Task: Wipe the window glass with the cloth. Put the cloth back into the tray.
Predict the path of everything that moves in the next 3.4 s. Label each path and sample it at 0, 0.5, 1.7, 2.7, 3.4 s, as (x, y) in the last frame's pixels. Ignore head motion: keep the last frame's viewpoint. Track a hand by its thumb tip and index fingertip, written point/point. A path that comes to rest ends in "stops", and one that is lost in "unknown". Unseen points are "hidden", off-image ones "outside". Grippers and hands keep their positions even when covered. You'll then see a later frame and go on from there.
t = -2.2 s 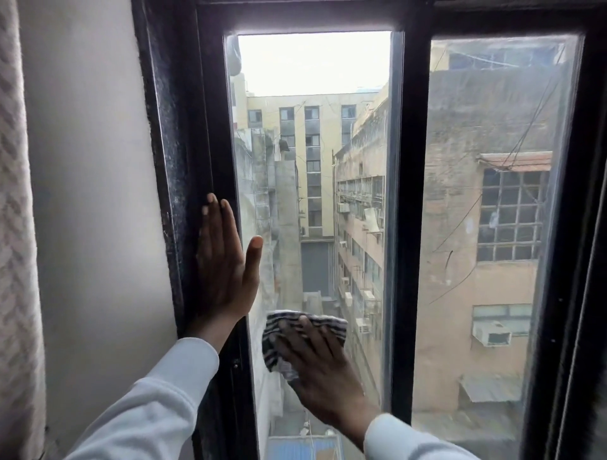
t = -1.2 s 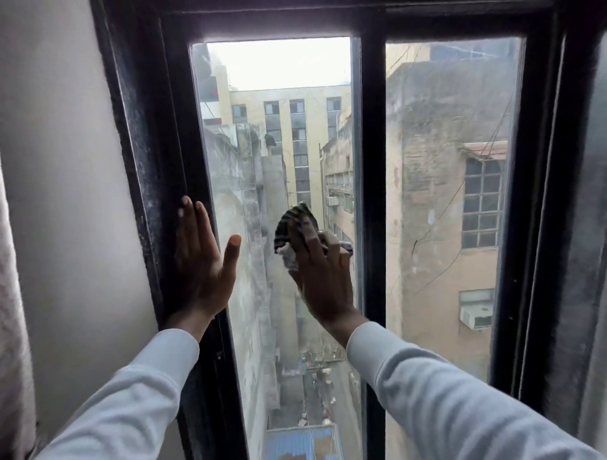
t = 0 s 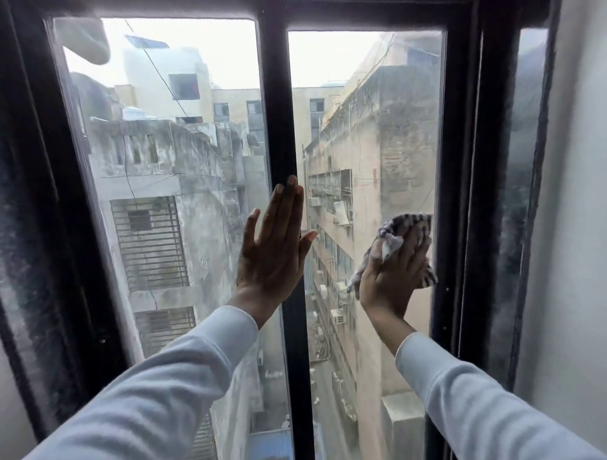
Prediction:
blue and white checkered cloth: (398, 250) (358, 264) (376, 284) outside outside
left hand: (306, 227)/(290, 187) (310, 231)/(293, 189) (345, 237)/(331, 246) outside outside
right hand: (379, 249)/(416, 225) (331, 281)/(350, 245) (403, 242)/(357, 253) outside unknown

